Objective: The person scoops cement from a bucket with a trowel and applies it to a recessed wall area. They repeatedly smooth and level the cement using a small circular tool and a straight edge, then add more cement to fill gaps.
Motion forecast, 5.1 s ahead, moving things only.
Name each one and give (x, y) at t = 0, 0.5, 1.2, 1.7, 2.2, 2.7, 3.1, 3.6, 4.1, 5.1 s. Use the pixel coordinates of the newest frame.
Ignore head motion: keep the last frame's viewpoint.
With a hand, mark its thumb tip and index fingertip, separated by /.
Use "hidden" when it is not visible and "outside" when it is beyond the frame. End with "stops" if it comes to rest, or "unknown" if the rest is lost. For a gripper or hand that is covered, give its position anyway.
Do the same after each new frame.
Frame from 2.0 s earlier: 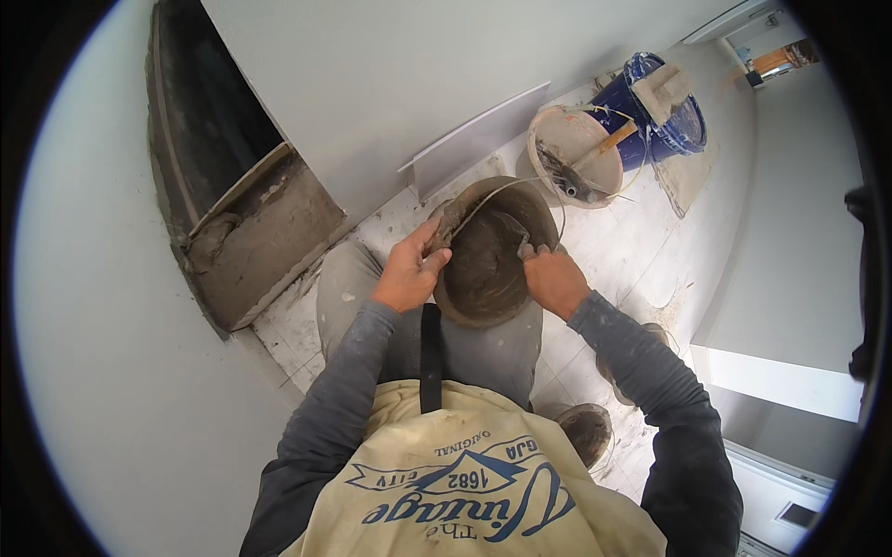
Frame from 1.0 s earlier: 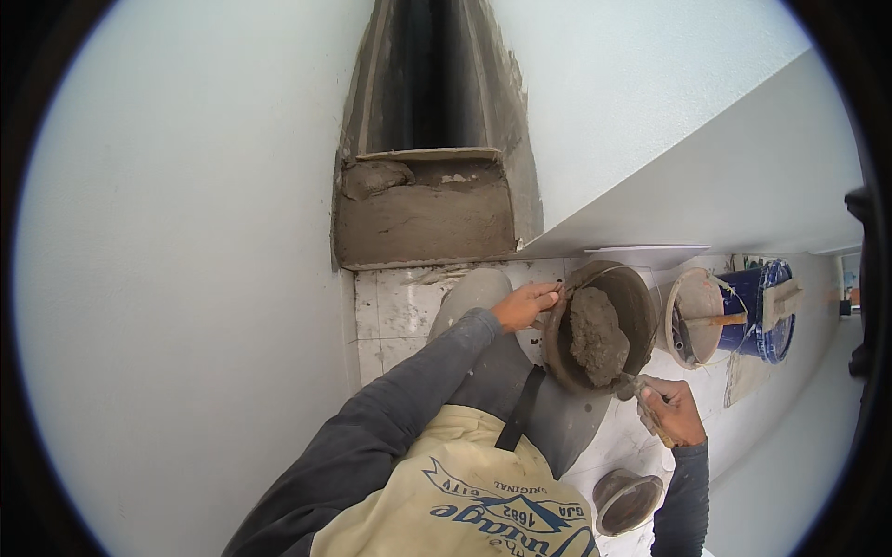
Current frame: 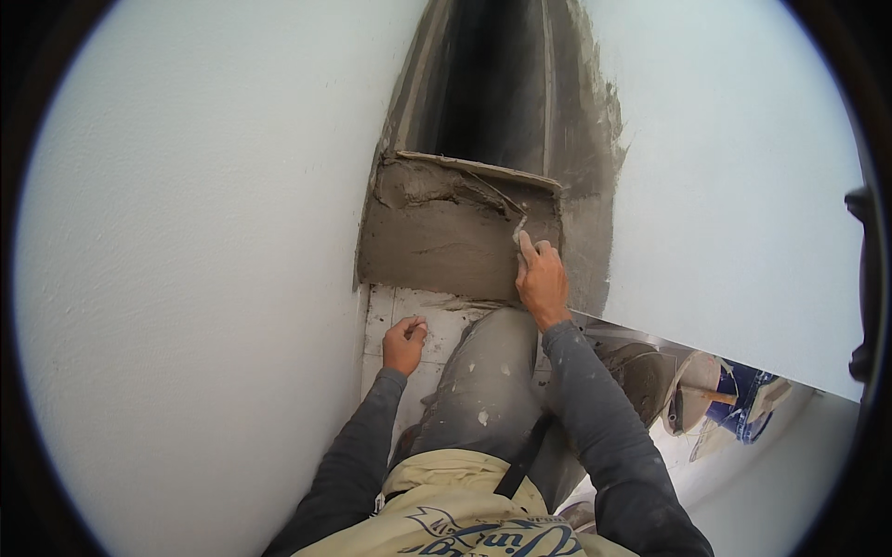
cement-coated mortar bucket: (634, 383) (634, 383) (622, 428) (620, 418) (622, 419) (625, 426) (624, 429) (630, 436) (626, 420) (628, 397)
wooden-handled trowel: (519, 219) (643, 432) (642, 421) (622, 407) (635, 421) (634, 410) (614, 423) (590, 424) (600, 439) (538, 224)
left hand: (422, 325)/(422, 319) (550, 337)/(548, 318) (602, 406)/(628, 385) (594, 397)/(617, 372) (600, 397)/(619, 370) (601, 401)/(622, 373) (598, 405)/(620, 377) (604, 413)/(628, 386) (592, 397)/(602, 365) (419, 322)/(420, 313)
right hand: (524, 257)/(524, 232) (622, 477)/(641, 457) (608, 453)/(616, 444) (599, 434)/(607, 427) (606, 459)/(617, 444) (603, 449)/(611, 442) (599, 452)/(610, 436) (588, 445)/(590, 433) (611, 472)/(601, 460) (542, 261)/(545, 237)

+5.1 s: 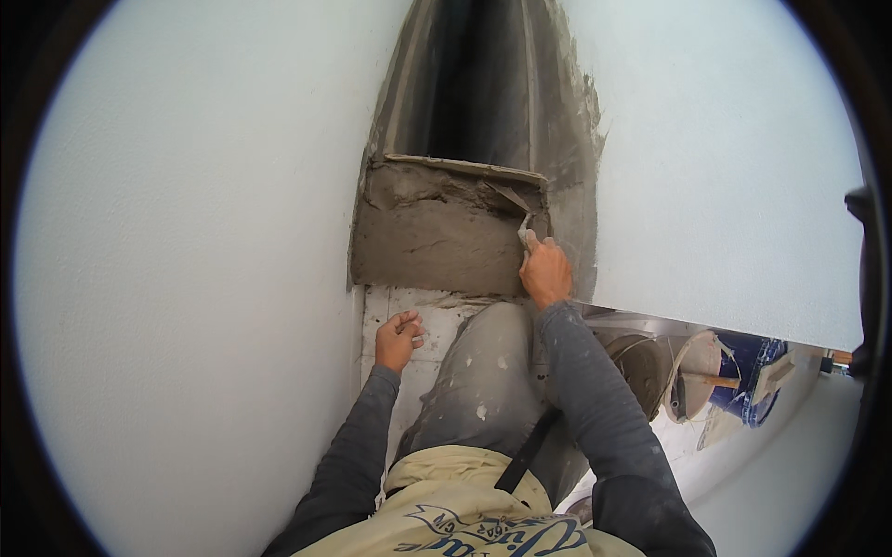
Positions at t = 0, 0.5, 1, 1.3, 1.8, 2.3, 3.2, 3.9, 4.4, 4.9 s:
cement-coated mortar bucket: (634, 376) (634, 376) (634, 376) (634, 376) (628, 418) (632, 425) (627, 423) (630, 430) (684, 480) (654, 454)
wooden-handled trowel: (525, 217) (519, 236) (492, 232) (585, 354) (639, 397) (603, 425) (597, 414) (641, 418) (636, 447) (594, 426)
left hand: (414, 321)/(414, 313) (419, 324)/(419, 317) (419, 324)/(422, 316) (462, 318)/(459, 312) (597, 391)/(614, 361) (593, 406)/(619, 372) (584, 398)/(616, 368) (587, 413)/(620, 379) (627, 460)/(683, 443) (605, 436)/(649, 393)
right hand: (532, 253)/(534, 230) (526, 277)/(526, 257) (500, 282)/(499, 255) (581, 422)/(593, 391) (618, 435)/(624, 425) (590, 449)/(606, 430) (582, 445)/(597, 427) (607, 451)/(621, 435) (628, 465)/(639, 446) (596, 455)/(593, 433)

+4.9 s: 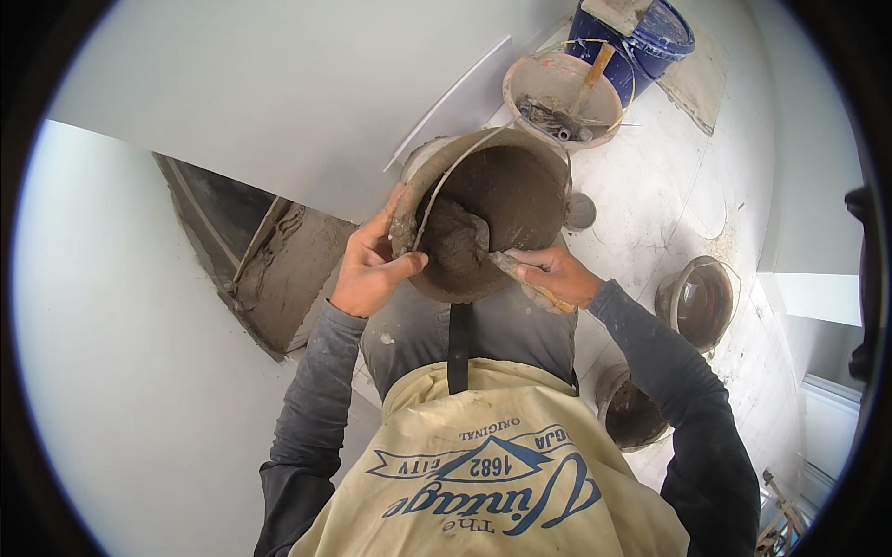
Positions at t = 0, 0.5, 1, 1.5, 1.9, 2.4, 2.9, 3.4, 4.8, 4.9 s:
cement-coated mortar bucket: (479, 214) (451, 208) (448, 203) (448, 203) (448, 203) (448, 203) (448, 203) (448, 203) (493, 207) (486, 206)
wooden-handled trowel: (482, 251) (475, 248) (292, 250) (294, 236) (301, 208) (312, 217) (315, 217) (293, 252) (514, 196) (510, 236)
left hand: (421, 262)/(409, 189) (427, 245)/(411, 217) (378, 294)/(378, 281) (377, 298)/(378, 284) (376, 297)/(378, 283) (374, 297)/(378, 284) (374, 297)/(378, 284) (376, 299)/(379, 283) (450, 248)/(430, 202) (448, 247)/(425, 199)
right hand: (517, 268)/(503, 254) (525, 266)/(511, 256) (311, 244)/(312, 250) (310, 225)/(311, 238) (326, 208)/(314, 219) (311, 234)/(321, 226) (314, 229)/(322, 234) (298, 255)/(307, 263) (550, 249)/(526, 220) (550, 256)/(525, 228)

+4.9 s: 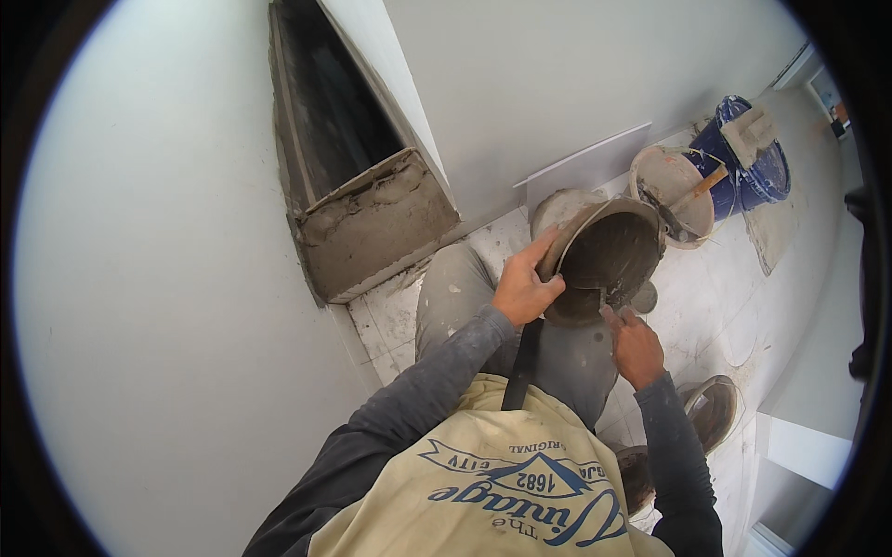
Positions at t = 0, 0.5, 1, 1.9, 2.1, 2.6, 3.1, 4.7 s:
cement-coated mortar bucket: (598, 259) (617, 250) (628, 250) (633, 269) (602, 262) (567, 242) stops
wooden-handled trowel: (598, 292) (619, 272) (610, 274) (586, 292) (571, 305) (441, 232) (391, 197) (572, 292)
small round cup of cement powder: (644, 297) (644, 297) (644, 297) (644, 297) (644, 297) hidden hidden (624, 294)
left hand: (554, 278)/(551, 229) (567, 277)/(573, 223) (569, 269)/(574, 219) (545, 275)/(559, 228) (539, 275)/(539, 230) (532, 275)/(531, 262) (499, 288)/(507, 282) (503, 289)/(508, 264)
right hand: (622, 322)/(613, 291) (619, 318)/(624, 278) (625, 319)/(630, 279) (609, 318)/(596, 303) (603, 335)/(588, 323) (482, 267)/(468, 245) (410, 232)/(402, 211) (626, 332)/(644, 250)

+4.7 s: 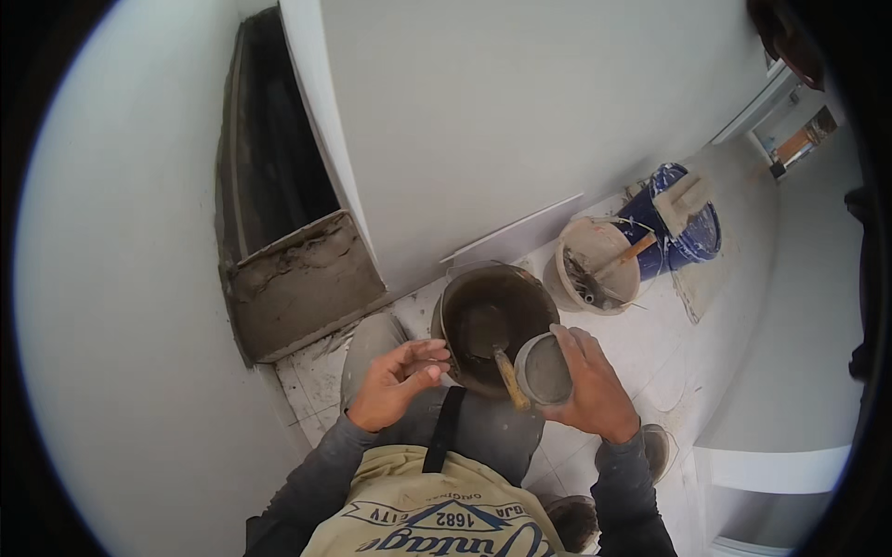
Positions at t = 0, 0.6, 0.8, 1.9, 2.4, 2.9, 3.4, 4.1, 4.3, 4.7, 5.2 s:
small round cup of cement powder: (546, 370) (278, 317) (274, 318) (269, 322) (280, 331) (282, 333) (282, 334) (283, 333) (281, 330) (262, 326) (274, 325)
left hand: (428, 369)/(432, 344) (266, 329)/(267, 309) (266, 331)/(265, 311) (262, 340)/(260, 325) (273, 350)/(271, 334) (275, 351)/(274, 335) (274, 353)/(273, 336) (274, 352)/(276, 336) (274, 349)/(272, 332) (261, 342)/(256, 327) (266, 337)/(269, 326)
right hand: (548, 404)/(567, 331) (300, 322)/(274, 304) (289, 326)/(270, 313) (229, 276)/(229, 271) (235, 246)/(230, 249) (275, 232)/(269, 238) (318, 223)/(319, 224) (351, 224)/(351, 224) (314, 224)/(313, 224) (265, 330)/(260, 323) (284, 339)/(281, 338)

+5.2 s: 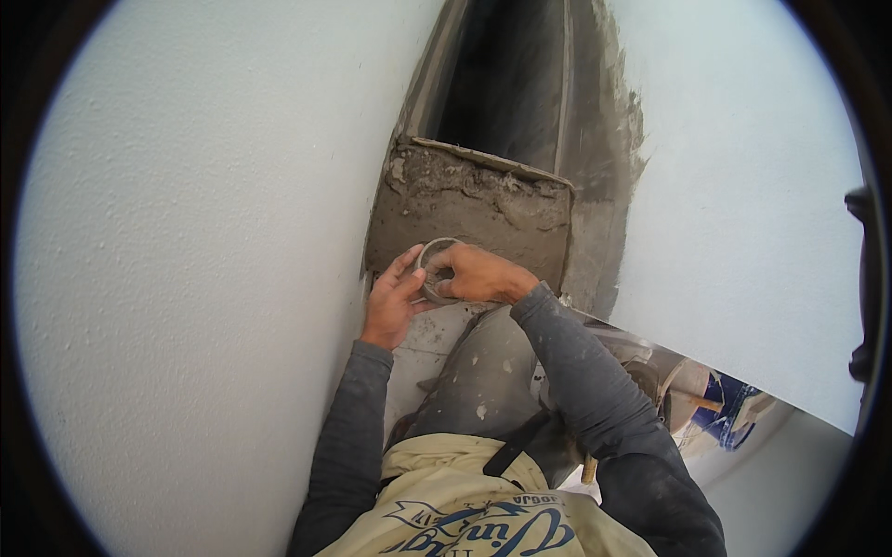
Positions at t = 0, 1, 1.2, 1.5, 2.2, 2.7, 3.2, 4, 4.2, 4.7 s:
right hand: (442, 291)/(433, 282) (567, 178)/(568, 176) (571, 174)/(574, 169) (555, 195)/(553, 192) (440, 281)/(428, 268) (443, 281)/(437, 274) (421, 146)/(406, 142) (510, 172)/(493, 170) (495, 166)/(474, 163) (517, 192)/(499, 184)

